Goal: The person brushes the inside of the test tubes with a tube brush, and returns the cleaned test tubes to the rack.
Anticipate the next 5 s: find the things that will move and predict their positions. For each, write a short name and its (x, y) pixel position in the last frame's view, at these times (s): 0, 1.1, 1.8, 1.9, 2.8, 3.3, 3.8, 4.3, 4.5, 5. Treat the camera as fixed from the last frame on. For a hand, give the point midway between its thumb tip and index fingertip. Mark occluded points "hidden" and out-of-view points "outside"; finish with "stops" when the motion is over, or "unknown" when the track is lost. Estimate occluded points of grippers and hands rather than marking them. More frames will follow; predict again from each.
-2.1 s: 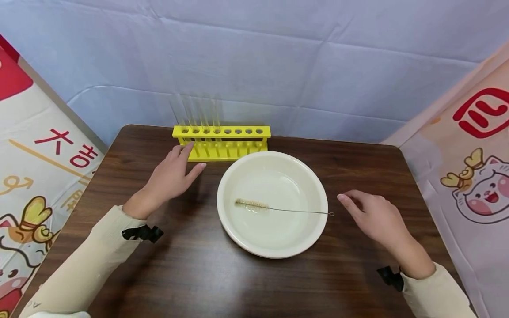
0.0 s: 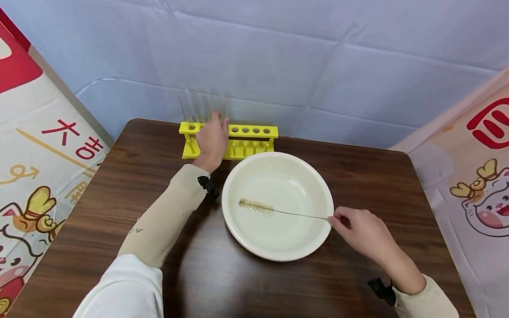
wire-handled tube brush: (287, 214) (290, 211) (290, 210) (291, 209) (294, 208) (294, 207) (302, 202) (309, 193) (311, 190) (315, 190)
clear glass test tube: (224, 119) (224, 111) (226, 103) (226, 102) (232, 98) (239, 110) (238, 133) (230, 148) (226, 152) (223, 156)
left hand: (231, 117) (232, 111) (233, 103) (234, 101) (243, 101) (248, 115) (248, 135) (240, 151) (236, 154) (234, 158)
right hand: (336, 223) (341, 219) (340, 218) (341, 216) (346, 212) (345, 212) (356, 205) (368, 199) (373, 197) (376, 196)

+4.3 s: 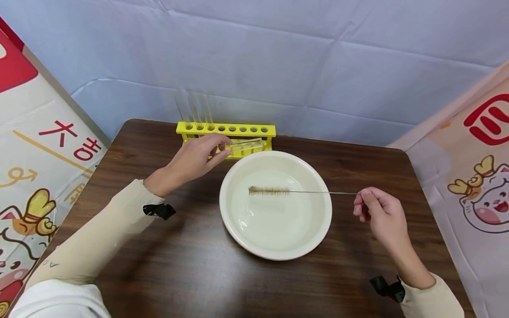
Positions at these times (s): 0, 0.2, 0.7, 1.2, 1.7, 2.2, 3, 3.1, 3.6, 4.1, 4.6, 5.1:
wire-handled tube brush: (306, 192) (308, 189) (312, 189) (317, 184) (323, 179) (324, 178) (323, 178) (321, 178) (317, 177) (313, 176) (307, 176) (306, 177)
clear glass test tube: (227, 148) (223, 152) (220, 156) (222, 161) (223, 164) (226, 166) (228, 168) (229, 169) (231, 171) (231, 172) (232, 171) (235, 173)
left hand: (237, 150) (233, 153) (231, 157) (232, 163) (233, 166) (237, 170) (239, 171) (240, 172) (242, 174) stops
right hand: (365, 197) (369, 195) (373, 194) (381, 191) (388, 188) (389, 188) (387, 188) (385, 188) (377, 184) (371, 185) (366, 185) (366, 187)

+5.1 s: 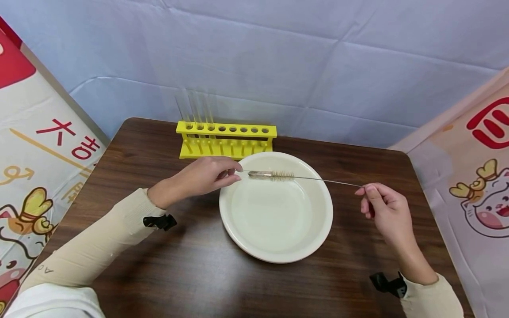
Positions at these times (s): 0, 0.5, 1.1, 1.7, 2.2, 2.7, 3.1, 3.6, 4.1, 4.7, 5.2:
wire-handled tube brush: (307, 178) (304, 181) (301, 184) (296, 184) (294, 184) (292, 186) (282, 186) (273, 187) (264, 187) (260, 188) (263, 184)
clear glass test tube: (235, 174) (237, 176) (240, 177) (241, 178) (242, 179) (244, 180) (248, 181) (254, 184) (259, 186) (261, 188) (261, 184)
left hand: (246, 177) (248, 178) (252, 181) (253, 180) (254, 181) (258, 183) (261, 185) (267, 187) (272, 191) stops
right hand: (368, 189) (364, 193) (362, 196) (358, 194) (355, 196) (353, 196) (344, 197) (335, 197) (325, 199) stops

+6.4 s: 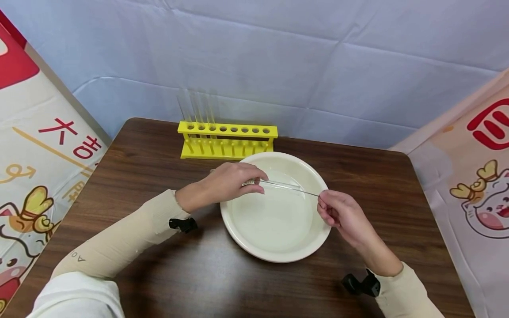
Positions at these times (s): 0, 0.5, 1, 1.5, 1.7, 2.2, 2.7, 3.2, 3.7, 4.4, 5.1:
wire-handled tube brush: (267, 183) (271, 183) (276, 188) (280, 193) (282, 193) (283, 189) (281, 189) (287, 186) (286, 186) (283, 180) (283, 180)
clear glass test tube: (259, 181) (259, 181) (257, 183) (251, 183) (250, 183) (249, 179) (248, 178) (248, 175) (242, 170) (237, 161) (238, 161)
left hand: (272, 187) (272, 186) (269, 188) (263, 189) (263, 190) (263, 186) (262, 185) (261, 182) (255, 175) (250, 167) (250, 166)
right hand: (328, 201) (331, 203) (335, 211) (337, 209) (344, 202) (341, 200) (340, 205) (348, 202) (343, 209) (338, 206) (338, 206)

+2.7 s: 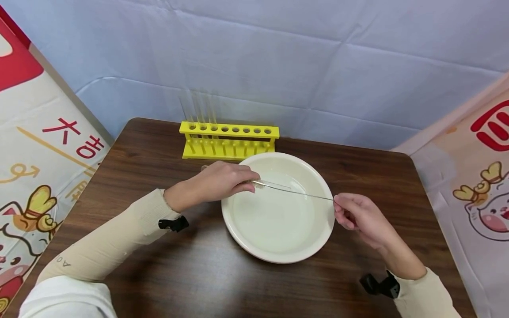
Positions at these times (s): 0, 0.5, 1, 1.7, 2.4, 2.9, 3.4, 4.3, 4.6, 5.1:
wire-handled tube brush: (282, 190) (288, 187) (287, 187) (284, 181) (284, 180) (293, 181) (298, 185) (303, 190) (306, 192) (308, 193)
clear glass test tube: (249, 178) (249, 175) (243, 170) (238, 162) (239, 161) (237, 162) (235, 164) (233, 165) (231, 165) (228, 165)
left hand: (263, 186) (262, 182) (256, 176) (251, 167) (251, 166) (250, 167) (248, 169) (245, 169) (243, 170) (241, 170)
right hand: (342, 206) (349, 203) (344, 210) (339, 207) (339, 207) (349, 204) (354, 204) (364, 208) (366, 210) (369, 212)

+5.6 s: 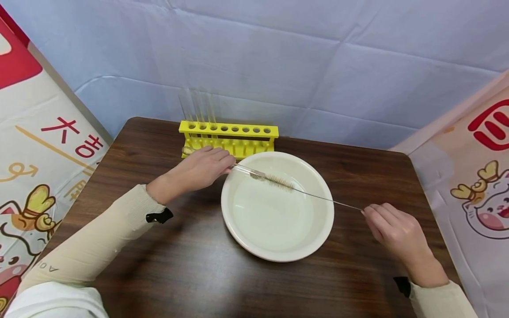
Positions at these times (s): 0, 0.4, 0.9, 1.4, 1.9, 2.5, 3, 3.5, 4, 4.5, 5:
wire-handled tube brush: (309, 194) (310, 195) (310, 195) (311, 197) (312, 196) (310, 194) (309, 193) (304, 187) (296, 182) (291, 179) (279, 178)
clear glass test tube: (224, 163) (223, 164) (222, 163) (222, 163) (220, 162) (218, 158) (218, 156) (222, 158) (226, 160) (230, 160) (239, 164)
left hand: (237, 169) (236, 169) (234, 169) (235, 169) (235, 168) (236, 164) (235, 161) (239, 162) (243, 163) (247, 162) (254, 167)
right hand: (370, 212) (371, 212) (371, 214) (373, 215) (372, 211) (370, 213) (369, 214) (366, 212) (356, 206) (351, 201) (337, 198)

